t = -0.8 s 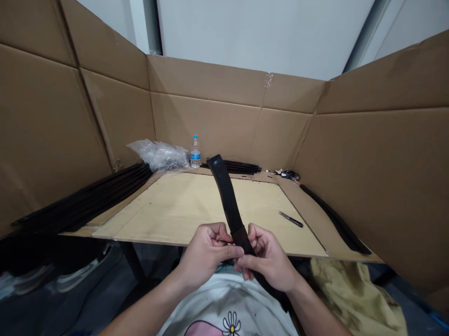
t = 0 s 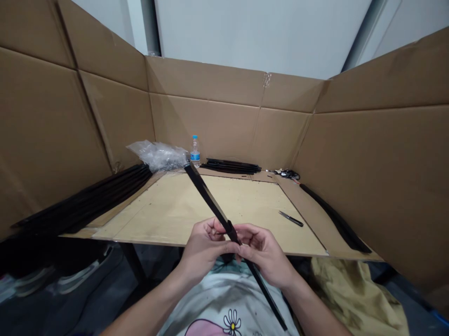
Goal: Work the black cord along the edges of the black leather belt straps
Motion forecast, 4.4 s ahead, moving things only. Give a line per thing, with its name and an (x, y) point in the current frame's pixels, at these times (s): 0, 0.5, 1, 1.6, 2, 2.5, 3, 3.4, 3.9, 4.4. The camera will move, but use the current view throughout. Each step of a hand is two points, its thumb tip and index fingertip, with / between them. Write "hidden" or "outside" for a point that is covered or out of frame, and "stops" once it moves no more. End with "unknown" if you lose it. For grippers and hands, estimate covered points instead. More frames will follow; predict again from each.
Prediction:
left hand: (245, 249)/(225, 238) (244, 243)/(230, 242) (240, 230)/(222, 235) (246, 249)/(226, 242) (242, 239)/(224, 239) (243, 243)/(226, 236) (244, 245)/(233, 242) (243, 238)/(227, 240) (244, 248)/(229, 234) (246, 249)/(228, 243)
right hand: (237, 248)/(232, 236) (247, 231)/(250, 245) (245, 230)/(247, 238) (236, 261)/(247, 248) (243, 230)/(247, 244) (236, 248)/(232, 241) (246, 231)/(249, 244) (247, 225)/(247, 243) (236, 254)/(234, 240) (244, 233)/(249, 248)

